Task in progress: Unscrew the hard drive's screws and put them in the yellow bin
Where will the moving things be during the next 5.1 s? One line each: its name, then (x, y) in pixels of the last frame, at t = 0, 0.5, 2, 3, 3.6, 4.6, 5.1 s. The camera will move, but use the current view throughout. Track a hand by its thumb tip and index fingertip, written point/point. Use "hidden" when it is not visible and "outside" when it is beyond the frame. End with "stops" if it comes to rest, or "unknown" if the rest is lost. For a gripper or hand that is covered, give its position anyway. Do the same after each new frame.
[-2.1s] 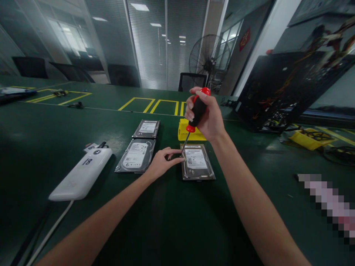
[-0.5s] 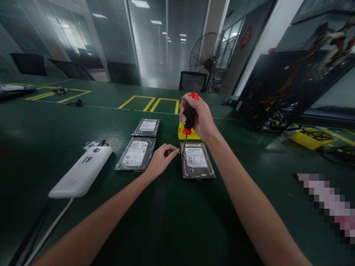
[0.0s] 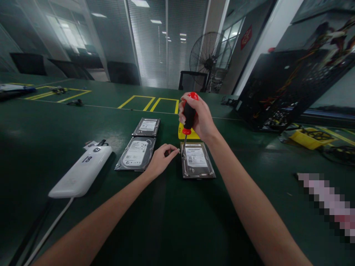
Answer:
right hand: (188, 93)/(184, 101) (188, 93)/(183, 101) (181, 105)/(186, 105) (184, 103)/(179, 102) (184, 109)/(181, 108) (180, 111)/(182, 104) (186, 101)/(180, 101)

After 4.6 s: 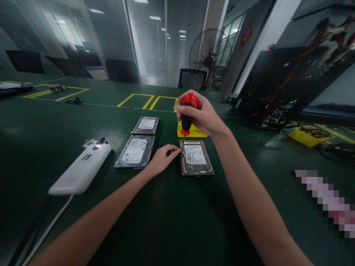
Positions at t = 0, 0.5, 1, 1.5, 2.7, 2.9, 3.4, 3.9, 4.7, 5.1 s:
right hand: (178, 108)/(180, 102) (185, 98)/(178, 98) (181, 102)/(180, 102) (176, 104)/(183, 101) (193, 96)/(188, 97) (195, 97)/(194, 100) (189, 96)/(189, 98) (182, 98)/(186, 99) (176, 106)/(176, 99) (177, 105)/(178, 98)

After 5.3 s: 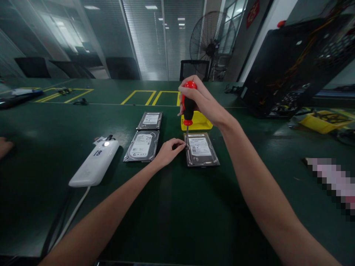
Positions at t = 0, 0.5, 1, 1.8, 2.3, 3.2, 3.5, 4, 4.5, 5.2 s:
right hand: (182, 90)/(178, 87) (179, 97)/(180, 93) (176, 99)/(185, 96) (182, 86)/(183, 88) (196, 80)/(184, 96) (191, 84)/(182, 93) (195, 77)/(179, 92) (192, 79)/(181, 94) (188, 91)/(183, 98) (202, 77)/(186, 99)

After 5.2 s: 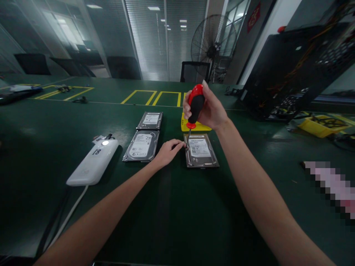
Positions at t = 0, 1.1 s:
right hand: (205, 79)/(188, 100) (198, 91)/(181, 102)

